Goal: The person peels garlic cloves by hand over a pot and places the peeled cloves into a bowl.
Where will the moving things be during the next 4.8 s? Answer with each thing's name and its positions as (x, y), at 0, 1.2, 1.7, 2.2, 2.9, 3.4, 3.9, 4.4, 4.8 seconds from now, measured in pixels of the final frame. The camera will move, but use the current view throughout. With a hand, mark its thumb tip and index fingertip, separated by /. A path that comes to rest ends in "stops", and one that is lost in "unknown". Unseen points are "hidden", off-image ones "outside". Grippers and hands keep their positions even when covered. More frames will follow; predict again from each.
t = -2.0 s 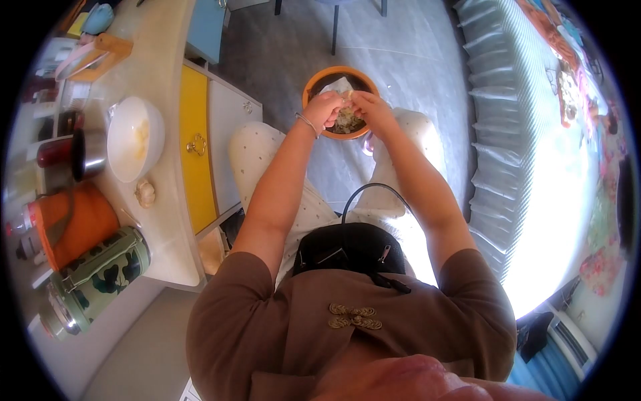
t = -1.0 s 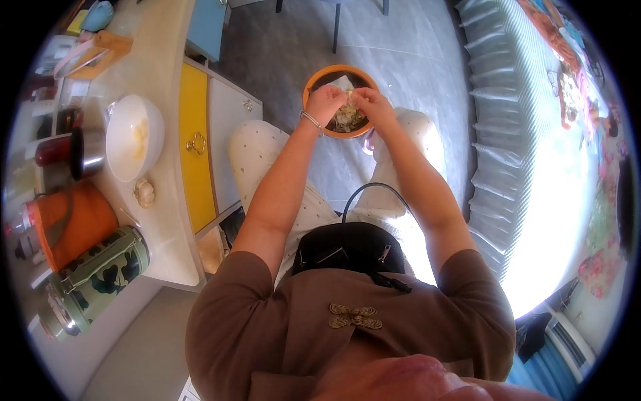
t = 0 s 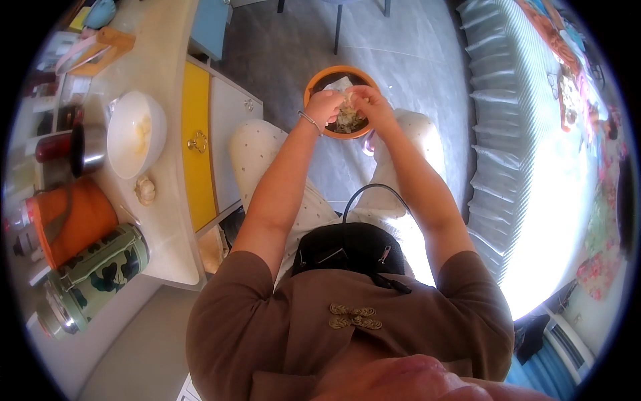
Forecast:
right hand: (353, 99)/(348, 92) (359, 96)/(354, 96) (359, 97)/(353, 96) (354, 95)/(348, 95) (360, 93)/(351, 93) (361, 91)/(353, 92) (364, 90)/(359, 90) (361, 91)/(359, 91) (360, 94)/(357, 94)

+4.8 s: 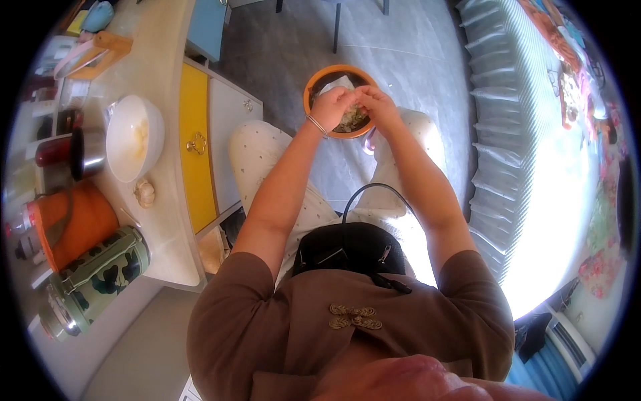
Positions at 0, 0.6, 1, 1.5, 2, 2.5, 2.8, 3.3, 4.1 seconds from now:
left hand: (354, 96)/(352, 101) (351, 97)/(350, 98) (348, 92)/(346, 103) (328, 76)/(346, 95) (329, 80)/(341, 85) (343, 89)/(344, 92) (345, 95)/(340, 96) (347, 98)/(346, 102) (346, 98)/(344, 101)
right hand: (359, 93)/(356, 93) (357, 92)/(357, 97) (358, 93)/(357, 96) (363, 85)/(357, 96) (337, 117)/(337, 116) (350, 99)/(348, 96) (350, 100)/(349, 93) (352, 101)/(349, 96) (360, 90)/(351, 89)

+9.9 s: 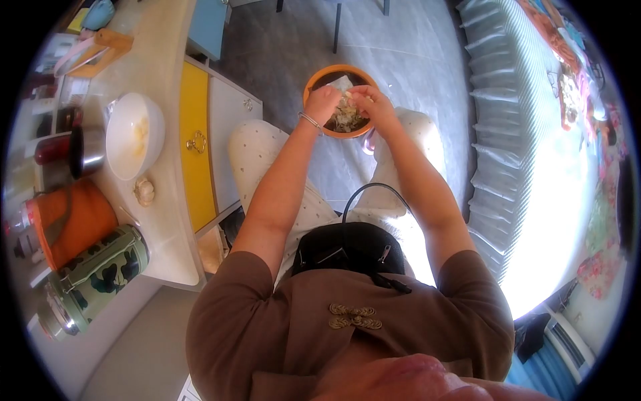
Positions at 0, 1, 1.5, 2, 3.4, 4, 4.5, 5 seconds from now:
right hand: (355, 95)/(351, 93) (353, 100)/(351, 95) (350, 100)/(350, 89) (357, 92)/(355, 90) (361, 91)/(356, 96) (358, 92)/(350, 94) (358, 94)/(346, 90) (368, 87)/(352, 88)

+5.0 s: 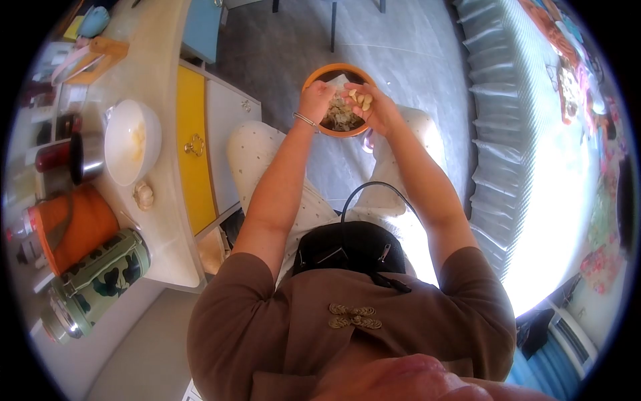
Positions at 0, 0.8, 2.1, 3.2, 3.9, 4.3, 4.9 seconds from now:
handful of peeled garlic cloves: (365, 101) (363, 103) (119, 118) (140, 141) stops
garlic clove: hidden hidden hidden hidden hidden (321, 105) (342, 85)
left hand: (332, 87)/(332, 91) (334, 100)/(328, 99) (330, 92)/(328, 93) (325, 88)/(322, 82) (299, 72)/(319, 73) (298, 73)/(318, 72) (332, 84)/(333, 88)
right hand: (364, 86)/(348, 87) (363, 84)/(351, 86) (82, 130)/(89, 150) (94, 70)/(93, 91) (337, 91)/(339, 97) (323, 110)/(329, 102) (345, 84)/(339, 85)

